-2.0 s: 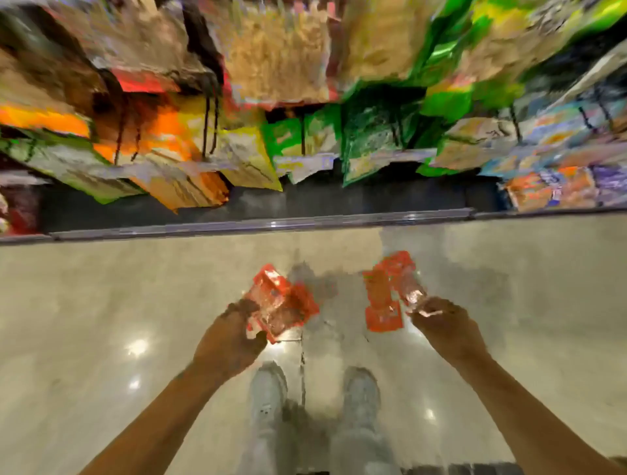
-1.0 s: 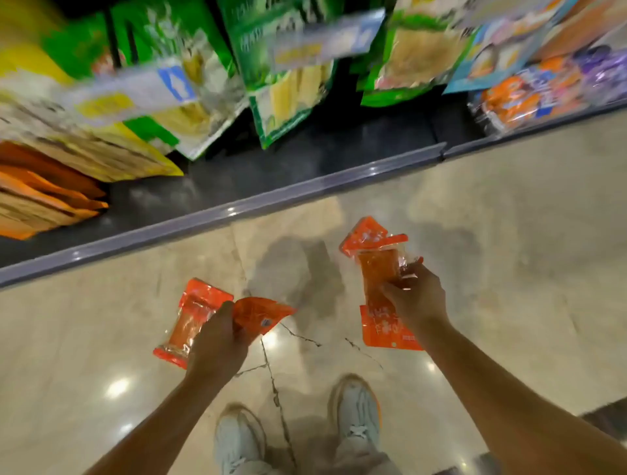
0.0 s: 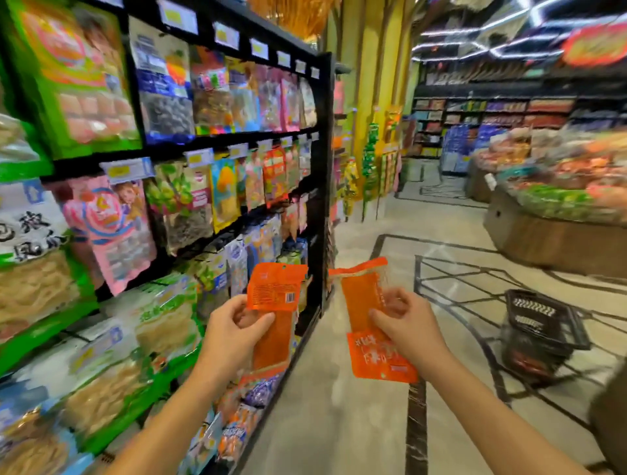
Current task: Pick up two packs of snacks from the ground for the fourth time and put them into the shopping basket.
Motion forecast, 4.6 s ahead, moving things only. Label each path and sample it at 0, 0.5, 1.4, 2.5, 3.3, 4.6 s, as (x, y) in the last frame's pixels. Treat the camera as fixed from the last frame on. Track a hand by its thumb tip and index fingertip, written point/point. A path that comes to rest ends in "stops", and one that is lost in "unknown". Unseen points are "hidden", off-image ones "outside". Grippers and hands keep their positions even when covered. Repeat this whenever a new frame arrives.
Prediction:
orange snack pack: (272, 318) (504, 296) (601, 240) (612, 204) (558, 256) (543, 271)
orange snack pack: (370, 321) (624, 329) outside outside (582, 262) (551, 272)
left hand: (275, 320)/(273, 303) (521, 293)/(521, 279) (612, 234)/(612, 228) (621, 197)/(618, 194) (557, 255)/(560, 251) (537, 258)/(534, 256)
right hand: (371, 312)/(379, 298) (621, 318)/outside outside outside (583, 260)/(585, 261) (547, 261)/(546, 259)

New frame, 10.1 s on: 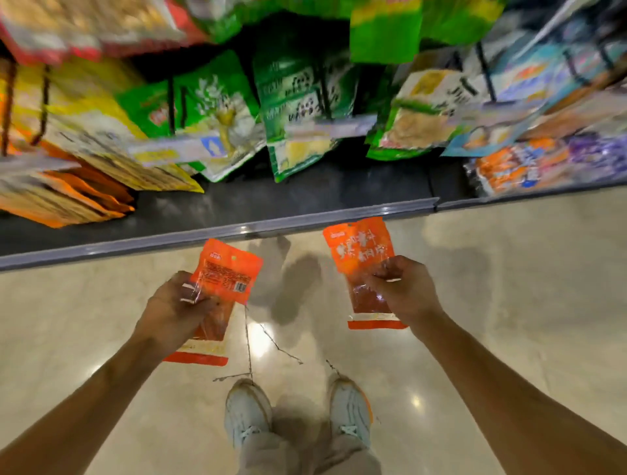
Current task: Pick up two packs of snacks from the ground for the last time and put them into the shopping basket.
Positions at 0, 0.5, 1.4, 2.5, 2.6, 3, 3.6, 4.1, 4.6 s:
orange snack pack: (216, 302) hidden hidden hidden hidden hidden hidden hidden outside
orange snack pack: (367, 273) hidden hidden hidden hidden hidden hidden hidden outside

